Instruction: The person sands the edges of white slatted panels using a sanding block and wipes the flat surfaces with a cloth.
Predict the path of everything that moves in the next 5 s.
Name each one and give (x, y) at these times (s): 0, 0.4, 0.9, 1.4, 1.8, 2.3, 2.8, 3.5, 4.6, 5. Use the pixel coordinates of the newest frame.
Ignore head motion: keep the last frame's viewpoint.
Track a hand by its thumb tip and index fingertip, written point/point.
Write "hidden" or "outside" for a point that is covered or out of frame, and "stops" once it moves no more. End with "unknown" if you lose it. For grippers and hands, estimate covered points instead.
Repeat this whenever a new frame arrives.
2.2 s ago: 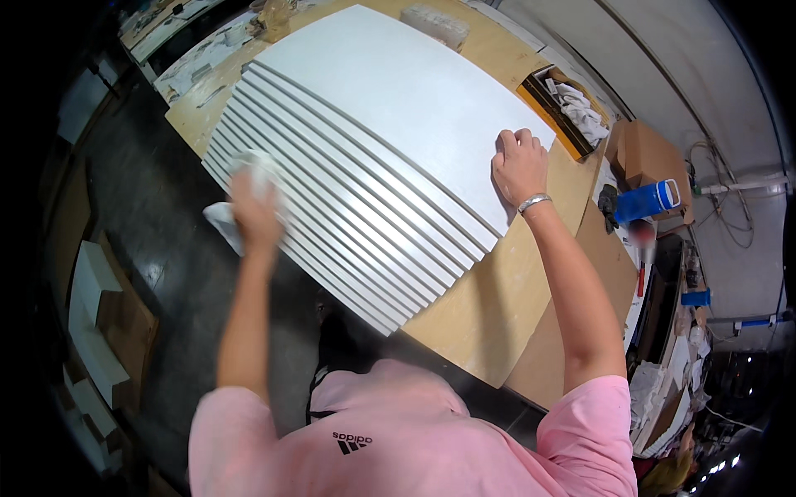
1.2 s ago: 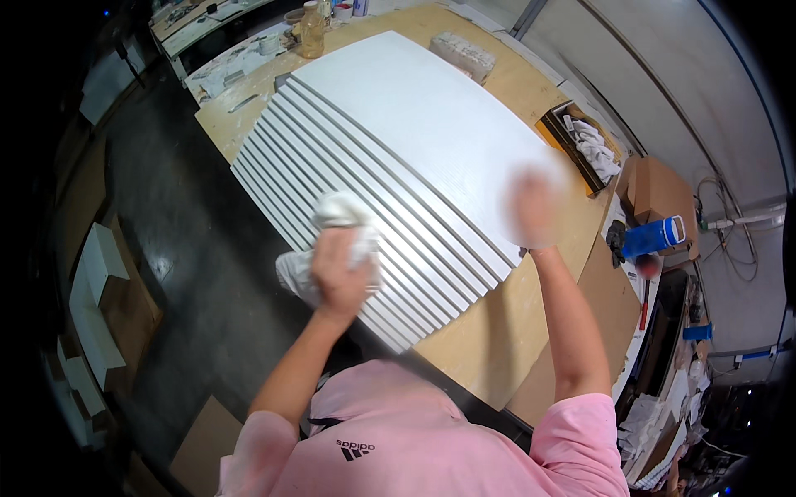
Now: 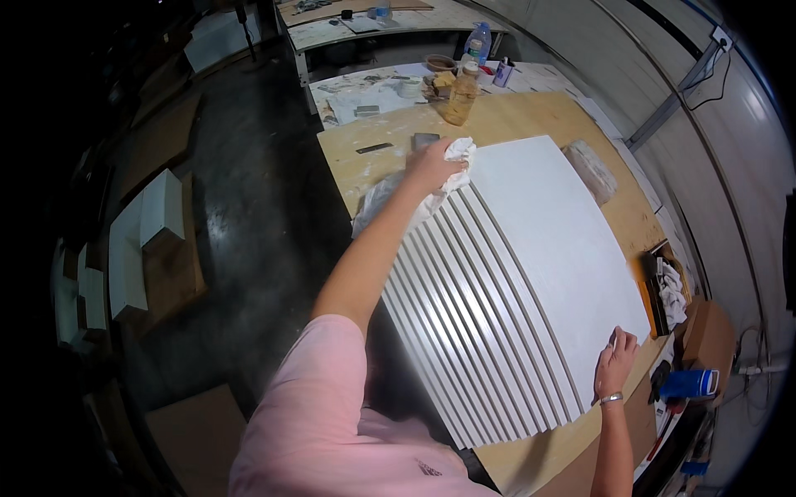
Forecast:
white wiping cloth: (435, 178) (415, 180) (476, 374) (500, 347) (435, 173) (451, 155) (463, 261) (424, 184) (500, 404) (521, 385)
left hand: (466, 167)/(451, 149) (472, 163)/(461, 147) (537, 404)/(546, 392) (537, 392)/(561, 369) (433, 185)/(438, 168) (450, 164)/(455, 148) (506, 289)/(521, 263) (423, 197)/(428, 173) (512, 440)/(537, 436) (525, 397)/(548, 389)
right hand: (609, 350)/(616, 329) (611, 347)/(618, 327) (614, 331)/(619, 316) (590, 325)/(603, 324) (593, 344)/(609, 332) (592, 345)/(608, 323) (587, 348)/(607, 326) (587, 347)/(606, 324) (588, 345)/(607, 324) (586, 340)/(603, 323)

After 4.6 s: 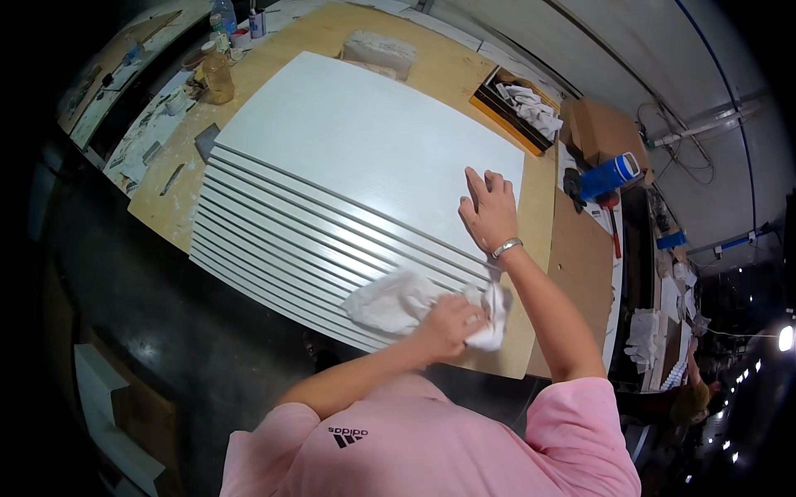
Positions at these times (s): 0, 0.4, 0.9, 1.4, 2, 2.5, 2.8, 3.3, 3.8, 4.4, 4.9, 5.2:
white wiping cloth: (423, 308) (425, 280) (428, 327) (372, 310) (332, 278) (367, 279) (271, 229) (214, 211) (271, 226) (367, 303) (235, 235) (267, 259)
left hand: (461, 331)/(480, 314) (438, 287)/(453, 267) (454, 350)/(469, 339) (382, 328)/(398, 316) (337, 298)/(337, 284) (373, 305)/(373, 287) (287, 247)/(275, 241) (231, 223)/(222, 212) (279, 235)/(278, 211) (344, 291)/(334, 265) (250, 259)/(240, 248) (279, 265)/(257, 249)
right hand: (466, 202)/(472, 172) (461, 200)/(468, 173) (452, 199)/(458, 176) (448, 194)/(457, 172) (466, 194)/(469, 177) (497, 229)/(499, 216) (436, 196)/(443, 175) (451, 202)/(452, 174) (454, 202)/(454, 174) stops

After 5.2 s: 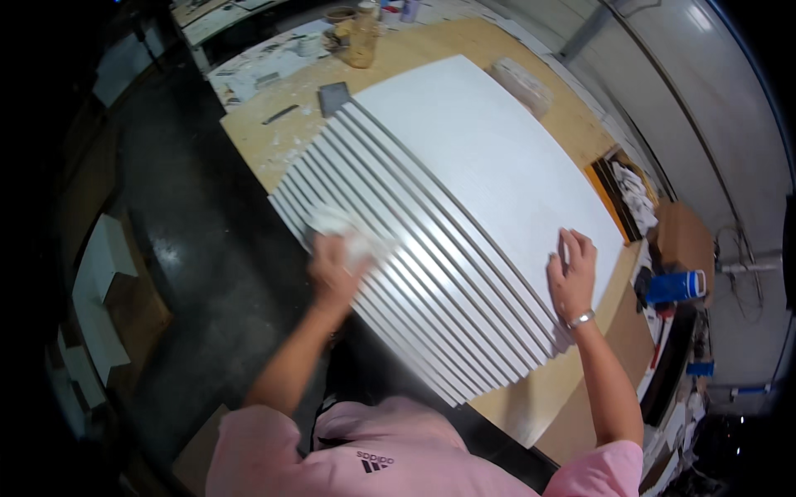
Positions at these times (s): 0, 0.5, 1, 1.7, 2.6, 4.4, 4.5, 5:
white wiping cloth: (348, 236) (308, 177) (330, 244) (293, 177) (285, 118) (550, 340) (481, 403) (413, 389)
left hand: (356, 247)/(343, 222) (324, 194)/(303, 173) (350, 271)/(330, 247) (293, 194)/(277, 179) (290, 131)/(277, 119) (526, 359)/(551, 348) (470, 405)/(492, 403) (399, 392)/(415, 389)
right hand: (555, 258)/(563, 232) (557, 257)/(564, 231) (554, 257)/(562, 232) (556, 259)/(564, 233) (559, 263)/(564, 235) (573, 228)/(548, 226) (565, 230)/(542, 228) (551, 236)/(540, 225)

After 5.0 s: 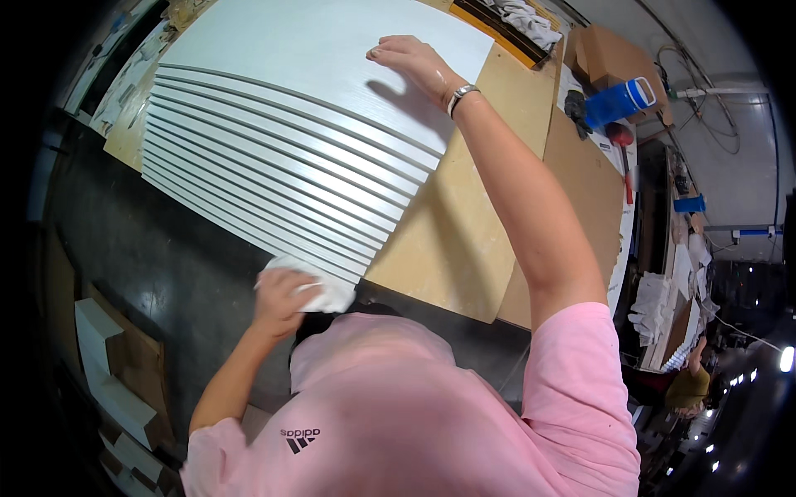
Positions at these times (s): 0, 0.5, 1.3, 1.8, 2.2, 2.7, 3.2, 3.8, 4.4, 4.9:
white wiping cloth: (313, 286) (322, 242) (167, 145) (220, 191) (198, 178) (223, 171) (301, 189) (388, 216) (360, 253) (325, 205)
left hand: (302, 295)/(313, 285) (306, 243)/(317, 231) (171, 162)/(159, 144) (214, 203)/(204, 186) (199, 197)/(191, 180) (235, 185)/(215, 166) (312, 203)/(292, 173) (360, 246)/(379, 225) (343, 258)/(361, 246) (317, 226)/(320, 191)
right hand: (369, 56)/(368, 57) (375, 79)/(383, 58) (394, 83)/(395, 66) (404, 87)/(401, 67) (400, 82)/(397, 64) (386, 76)/(390, 58) (381, 74)/(387, 61) (369, 73)/(375, 62) (370, 75)/(377, 62) (387, 79)/(389, 65)

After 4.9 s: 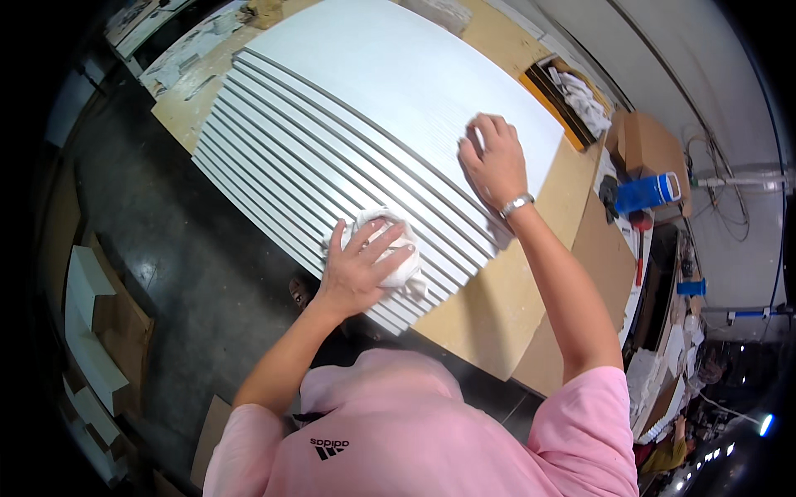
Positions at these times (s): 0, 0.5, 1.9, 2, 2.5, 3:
white wiping cloth: (388, 251) (206, 115) (275, 78) (236, 75) (290, 193) (294, 215)
left hand: (374, 268)/(388, 239) (213, 125)/(204, 104) (279, 79)/(280, 52) (240, 61)/(240, 47) (284, 206)/(289, 187) (290, 229)/(279, 207)
right hand: (468, 146)/(472, 133) (479, 153)/(481, 138) (485, 158)/(486, 141) (481, 157)/(483, 141) (484, 158)/(485, 142) (494, 160)/(491, 141)

